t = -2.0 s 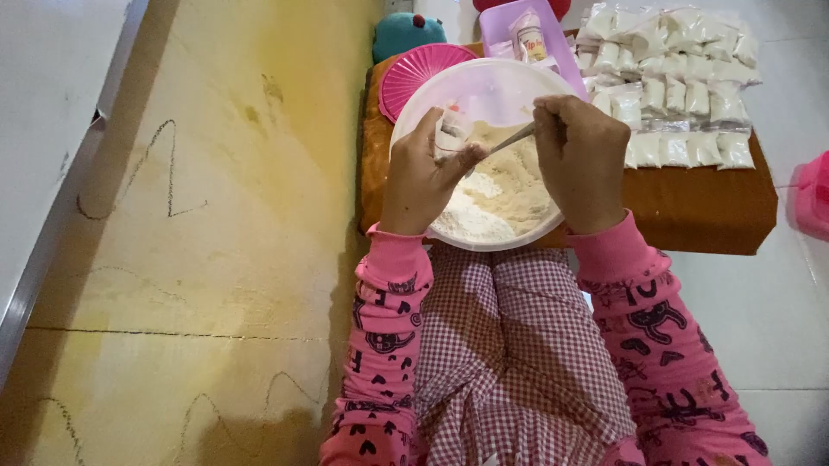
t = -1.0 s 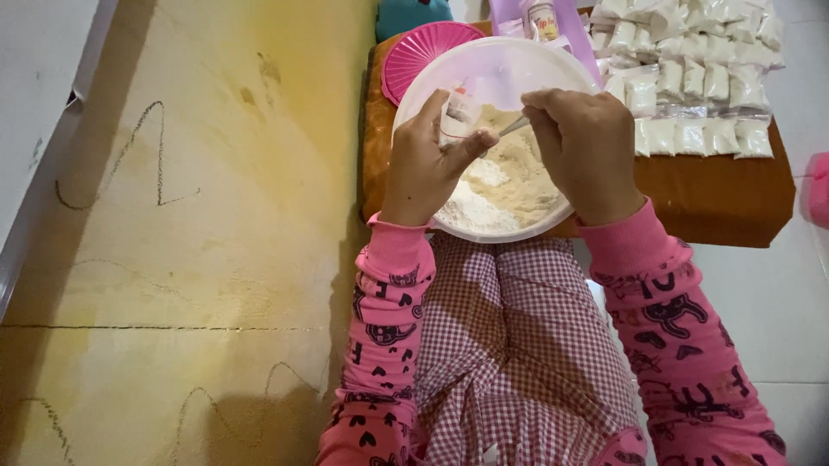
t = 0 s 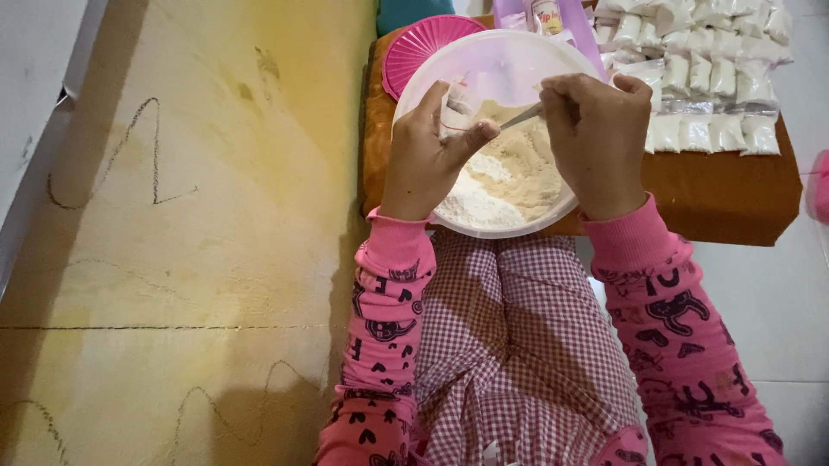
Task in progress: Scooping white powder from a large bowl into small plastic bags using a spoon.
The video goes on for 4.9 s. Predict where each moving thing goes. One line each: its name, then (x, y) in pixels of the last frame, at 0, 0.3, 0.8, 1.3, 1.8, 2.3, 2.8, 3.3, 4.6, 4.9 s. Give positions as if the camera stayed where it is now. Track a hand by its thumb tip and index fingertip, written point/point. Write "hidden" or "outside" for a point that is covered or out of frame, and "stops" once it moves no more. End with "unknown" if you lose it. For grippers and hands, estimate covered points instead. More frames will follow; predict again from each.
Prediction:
long metal spoon: (522, 116) (548, 102) (619, 65) (562, 117) (584, 89) (530, 127) (530, 130) (523, 136) (635, 60) (616, 68)
small clear plastic zip bag: (459, 110) (460, 110) (483, 118) (477, 120) (469, 106) (471, 103) (470, 108) (466, 115) (480, 118) (486, 116)
left hand: (498, 132)/(472, 106) (502, 130)/(464, 104) (514, 139)/(472, 121) (517, 135)/(471, 133) (494, 110)/(465, 85) (510, 110)/(477, 108) (503, 116)/(478, 114) (505, 135)/(474, 105) (513, 137)/(472, 105) (517, 141)/(473, 112)
right hand: (546, 92)/(544, 89) (592, 71)/(588, 65) (738, 19)/(752, 6) (594, 89)/(609, 115) (634, 68)/(626, 71) (557, 97)/(554, 92) (557, 103)/(554, 95) (553, 108)/(554, 107) (773, 8)/outside (730, 6)/(734, 8)

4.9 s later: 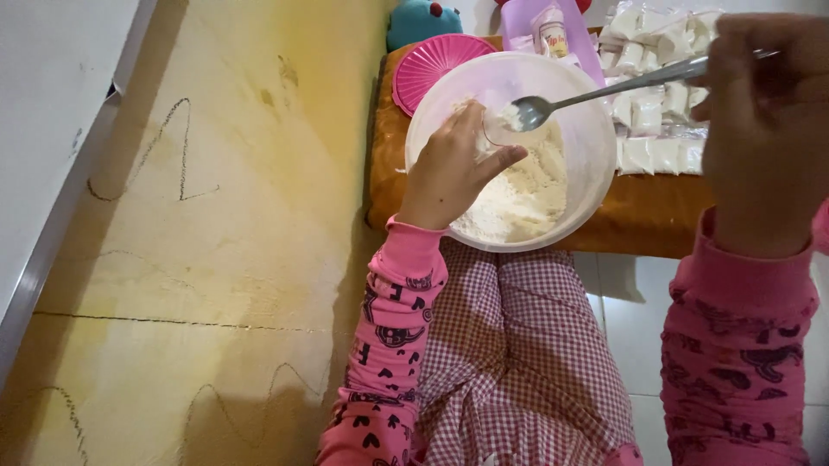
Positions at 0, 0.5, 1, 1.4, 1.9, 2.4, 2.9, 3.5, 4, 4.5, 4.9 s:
long metal spoon: (622, 87) (546, 134) (651, 75) (539, 130) (533, 137) (537, 135) (611, 93) (584, 115) (550, 143) (599, 107) (538, 134)
small clear plastic zip bag: (497, 128) (487, 133) (487, 123) (484, 128) (482, 130) (480, 129) (491, 133) (497, 139) (486, 138) stops
left hand: (527, 152)/(485, 124) (526, 148)/(487, 129) (510, 130)/(487, 124) (515, 147)/(487, 117) (514, 149)/(487, 129) (517, 150)/(485, 109) (528, 154)/(476, 141) (535, 163)/(482, 151) (530, 157)/(487, 122) (521, 147)/(483, 102) (519, 152)/(479, 141)
right hand: (727, 34)/(730, 36) (567, 109)/(581, 128) (759, 71)/(778, 58) (561, 116)/(562, 109) (550, 121)/(552, 115) (561, 115)/(560, 110) (707, 64)/(716, 50) (653, 72)/(653, 92) (584, 125)/(592, 148) (671, 82)/(668, 83) (562, 112)/(560, 108)

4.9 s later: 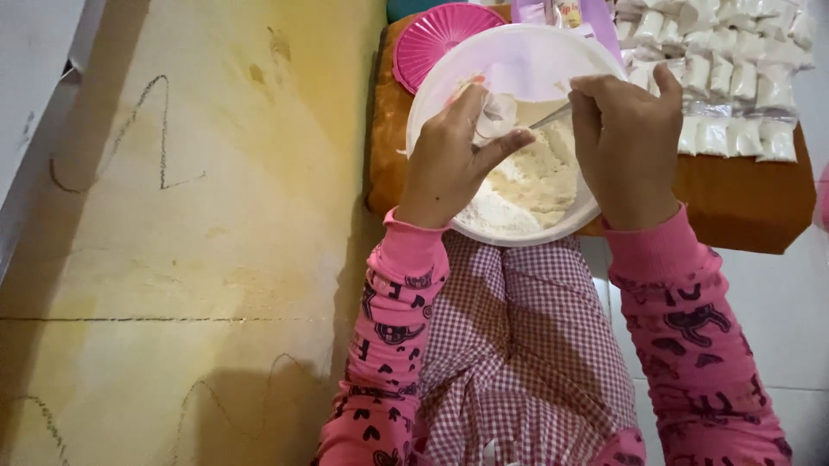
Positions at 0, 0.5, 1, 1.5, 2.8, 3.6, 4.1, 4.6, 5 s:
long metal spoon: (552, 116) (552, 120) (554, 118) (647, 73) (621, 87) (555, 129) (560, 121) stops
left hand: (533, 139)/(487, 125) (533, 139)/(488, 128) (532, 140)/(492, 112) (545, 143)/(487, 99) (518, 115)/(493, 102) (537, 142)/(491, 121) (542, 147)/(486, 91) (535, 140)/(488, 132) (537, 140)/(487, 127)
right hand: (579, 93)/(576, 89) (576, 98)/(573, 95) (579, 91)/(577, 89) (755, 31)/(767, 19) (693, 78)/(690, 65) (580, 98)/(579, 100) (590, 92)/(586, 90) stops

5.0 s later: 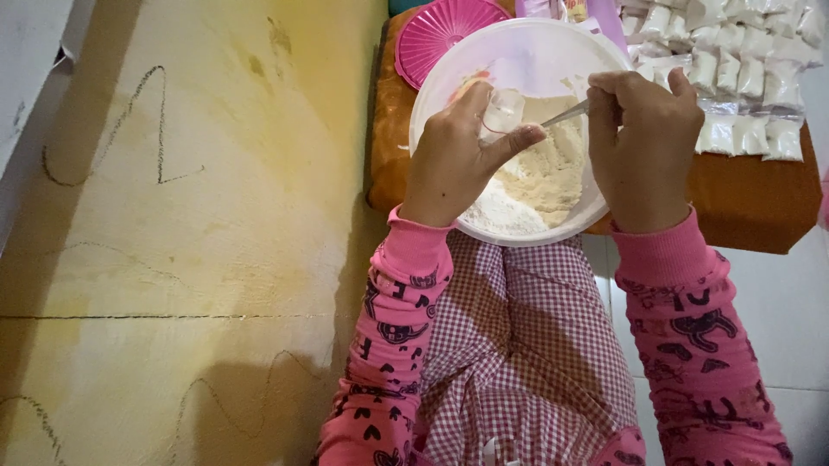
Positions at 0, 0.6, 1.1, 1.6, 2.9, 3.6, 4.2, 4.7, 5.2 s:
long metal spoon: (567, 114) (675, 58) (602, 93) (606, 73) (550, 138) stops
small clear plastic zip bag: (503, 110) (509, 113) (506, 97) (495, 66) (542, 61) (529, 101) (533, 98) (584, 57) (538, 77)
left hand: (542, 137)/(490, 123) (553, 135)/(495, 114) (555, 115)/(502, 109) (540, 76)/(503, 65) (535, 86)/(524, 51) (524, 63)/(519, 68) (510, 51)/(510, 55) (500, 45)/(494, 46) (521, 33)/(520, 48)
right hand: (596, 87)/(592, 85) outside (668, 62)/(662, 83) (646, 31)/(638, 46) (574, 69)/(578, 64) (563, 84)/(559, 90) (575, 85)/(563, 90) (611, 47)/(607, 45) (576, 52)/(572, 56)

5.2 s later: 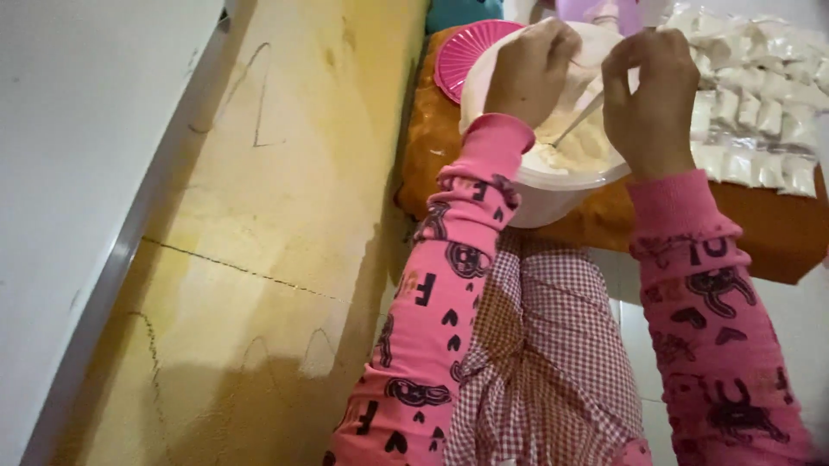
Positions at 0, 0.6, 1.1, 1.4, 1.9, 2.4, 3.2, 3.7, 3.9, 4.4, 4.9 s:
small clear plastic zip bag: (583, 83) (574, 90) (579, 89) (587, 70) (594, 63) (593, 66) (588, 72) stops
left hand: (573, 43)/(569, 56) (572, 48)/(570, 56) (578, 54)/(575, 62) (594, 82)/(590, 58) (579, 80)/(584, 46) (580, 83)/(587, 49) (575, 85)/(582, 52) (576, 84)/(576, 60) stops
right hand: (619, 63)/(616, 66) (605, 75)/(615, 55) (607, 84)/(619, 58) (609, 81)/(616, 54) (612, 77)/(623, 39) (611, 77)/(614, 39) (596, 86)/(604, 47) (604, 86)/(607, 55) (599, 88)/(608, 54) stops

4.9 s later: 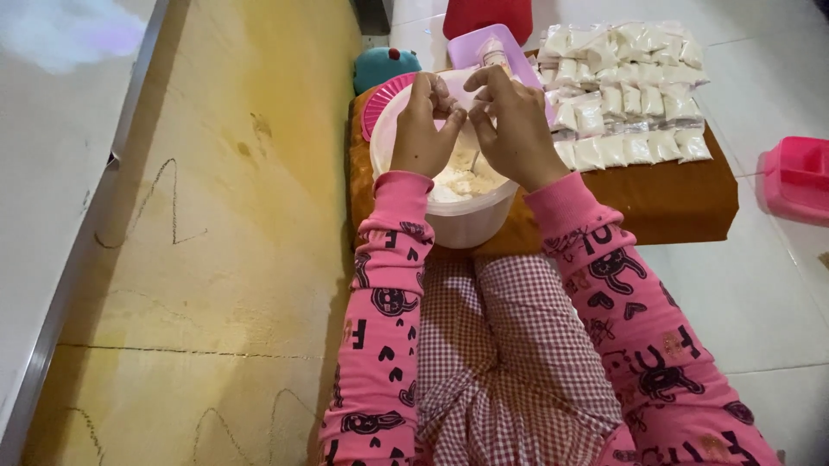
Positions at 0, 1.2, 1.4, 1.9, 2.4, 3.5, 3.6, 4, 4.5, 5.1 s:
left hand: (460, 114)/(448, 95) (460, 115)/(442, 82) (458, 117)/(443, 86) (459, 113)/(444, 91) (449, 106)/(434, 81) (457, 124)/(447, 87) (459, 118)/(445, 85) (456, 116)/(444, 84) (455, 116)/(446, 96) (449, 110)/(433, 96)
right hand: (475, 114)/(470, 90) (479, 107)/(473, 86) (477, 108)/(470, 85) (477, 109)/(472, 83) (483, 104)/(475, 70) (477, 113)/(468, 78) (479, 111)/(469, 77) (472, 114)/(468, 101) (474, 115)/(466, 101) (481, 107)/(474, 88)

